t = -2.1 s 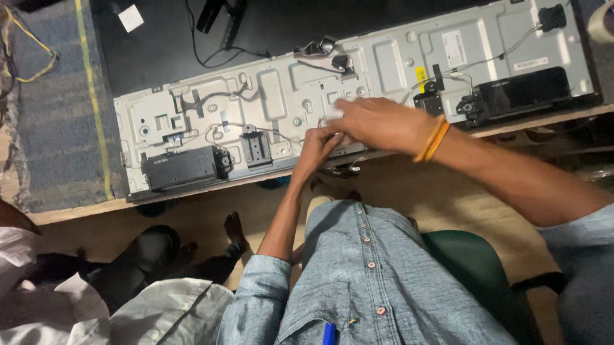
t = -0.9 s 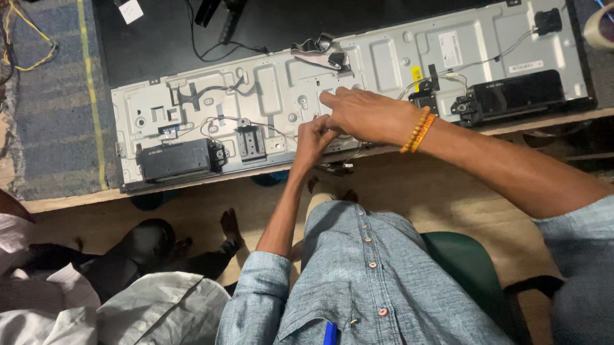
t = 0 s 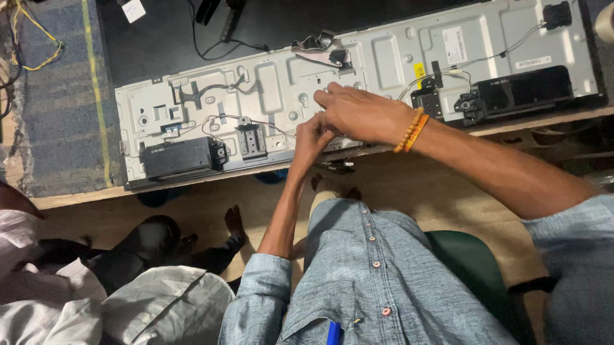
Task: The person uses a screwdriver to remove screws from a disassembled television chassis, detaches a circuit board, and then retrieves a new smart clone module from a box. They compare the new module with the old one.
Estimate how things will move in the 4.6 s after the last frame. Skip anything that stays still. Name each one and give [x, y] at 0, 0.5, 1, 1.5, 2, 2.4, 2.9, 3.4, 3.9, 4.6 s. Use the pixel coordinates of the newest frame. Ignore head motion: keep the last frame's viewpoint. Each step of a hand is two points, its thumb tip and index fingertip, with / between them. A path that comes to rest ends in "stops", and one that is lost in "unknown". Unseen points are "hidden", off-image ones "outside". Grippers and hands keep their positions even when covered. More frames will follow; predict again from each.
red-handled screwdriver: hidden [324, 105] [322, 117] [366, 98] [417, 73] [422, 90] [390, 62] stops
small screws: hidden hidden hidden hidden hidden hidden hidden [468, 32] [475, 17] hidden
left hand: [336, 130]/[335, 124] [336, 130]/[334, 118] [334, 125]/[329, 122] [330, 116]/[328, 122] [332, 100]/[333, 121] [325, 111]/[334, 109] [358, 53]/[377, 49] [460, 7]/outside outside [429, 49]/[438, 59]
right hand: [331, 137]/[320, 127] [332, 130]/[327, 123] [320, 136]/[313, 105] [347, 106]/[356, 69] [407, 61]/[435, 38] [416, 67]/[436, 54] [392, 46]/[399, 23] [468, 23]/[441, 27] outside/[465, 2] [594, 19]/[584, 11]

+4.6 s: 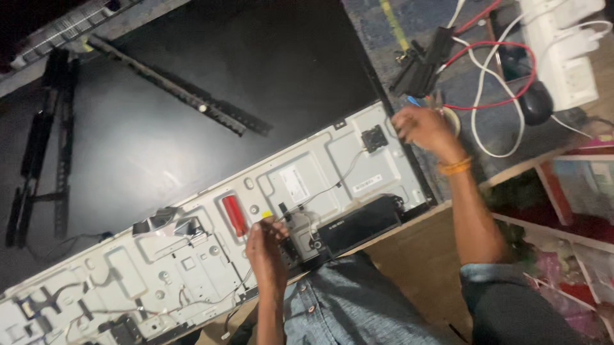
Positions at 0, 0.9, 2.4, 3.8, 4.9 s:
grey metal cover plate: [195, 273] [195, 273] [193, 278] [194, 279] [227, 202]
left hand: [254, 224]/[271, 219] [236, 246]/[251, 242] [166, 305]/[151, 292] [152, 293]/[151, 288] [105, 316]/[124, 300]
right hand: [405, 128]/[395, 123] [350, 149]/[349, 145] [229, 257]/[240, 234] [207, 223]/[209, 220] [265, 206]/[266, 184]

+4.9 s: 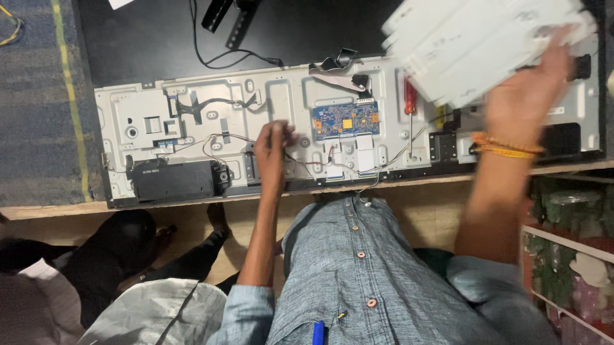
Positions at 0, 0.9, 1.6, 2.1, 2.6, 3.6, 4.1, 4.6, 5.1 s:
left hand: [279, 127]/[289, 126] [317, 150]/[315, 144] [331, 149]/[325, 145] [337, 152]/[330, 145] [338, 189]/[334, 179] [344, 141]/[341, 118] stops
right hand: [554, 44]/[551, 28] outside unknown

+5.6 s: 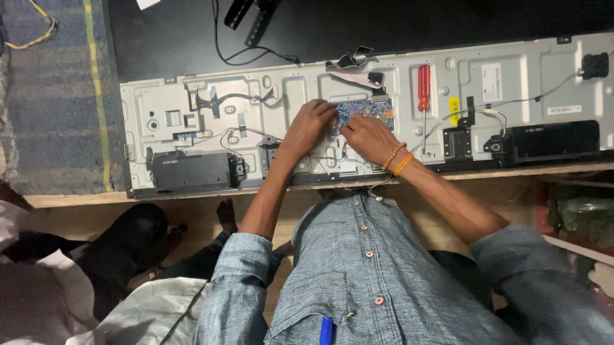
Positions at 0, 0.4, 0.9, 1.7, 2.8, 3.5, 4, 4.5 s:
blue circuit board: [359, 113] [360, 114] [359, 115] [361, 111] [346, 121] [318, 117] [327, 113] [332, 112]
black and pink ribbon cable: [355, 71] [355, 71] [355, 71] [355, 71] [394, 117] [389, 154] [388, 29] [374, 39]
left hand: [327, 125]/[334, 111] [327, 124]/[336, 112] [335, 137]/[339, 108] [329, 131]/[336, 111] [350, 125]/[353, 126] [319, 117]/[317, 117] [331, 113]/[333, 112] [332, 114]/[337, 112]
right hand: [350, 138]/[350, 134] [348, 138]/[349, 134] [355, 144]/[358, 127] [367, 127]/[375, 118] [366, 165]/[374, 128] [373, 169]/[378, 146] [386, 85]/[379, 69] [358, 137]/[353, 116]

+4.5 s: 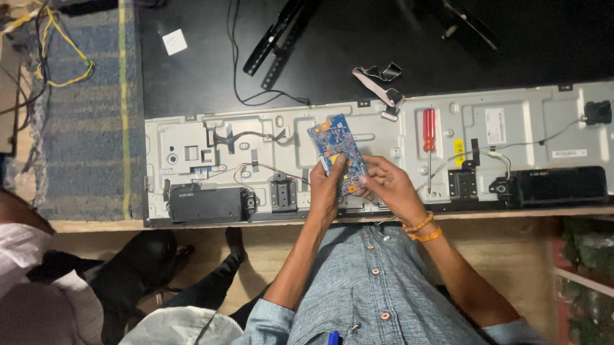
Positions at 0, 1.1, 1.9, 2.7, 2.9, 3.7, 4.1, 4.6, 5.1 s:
blue circuit board: [339, 154] [375, 178] [377, 186] [379, 182] [379, 180] [369, 177] stops
left hand: [339, 156]/[344, 154] [328, 186]/[330, 182] [330, 195]/[330, 190] [330, 193]/[332, 191] [332, 193]/[332, 190] [326, 191]/[327, 190] stops
right hand: [363, 180]/[359, 159] [428, 166]/[410, 161] [431, 172]/[416, 165] [430, 167]/[414, 163] [429, 164]/[414, 159] [414, 160]/[401, 157] stops

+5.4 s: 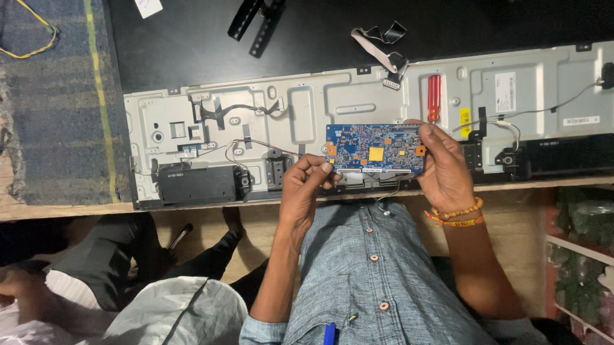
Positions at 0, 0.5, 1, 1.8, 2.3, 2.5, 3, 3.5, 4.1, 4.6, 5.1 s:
blue circuit board: [375, 149] [375, 150] [375, 153] [375, 156] [376, 158] stops
right hand: [427, 128]/[410, 124] [427, 131]/[410, 127] [428, 133]/[410, 129] [427, 138]/[409, 132] [428, 139]/[408, 135] stops

